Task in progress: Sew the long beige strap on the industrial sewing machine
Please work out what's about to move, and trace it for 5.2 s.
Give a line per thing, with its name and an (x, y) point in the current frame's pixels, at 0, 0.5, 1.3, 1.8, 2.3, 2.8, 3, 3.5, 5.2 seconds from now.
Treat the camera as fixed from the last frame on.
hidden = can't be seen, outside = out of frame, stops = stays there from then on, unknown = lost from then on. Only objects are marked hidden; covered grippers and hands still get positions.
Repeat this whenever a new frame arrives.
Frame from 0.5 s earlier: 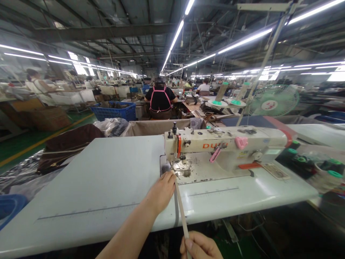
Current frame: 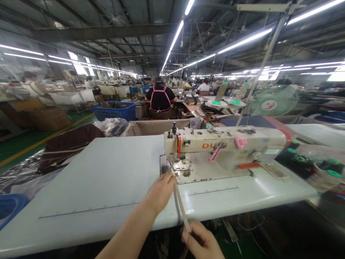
long beige strap: (181, 206) (182, 209) (183, 215) (181, 212) (181, 210) (181, 212) (182, 213) (182, 213) (181, 207)

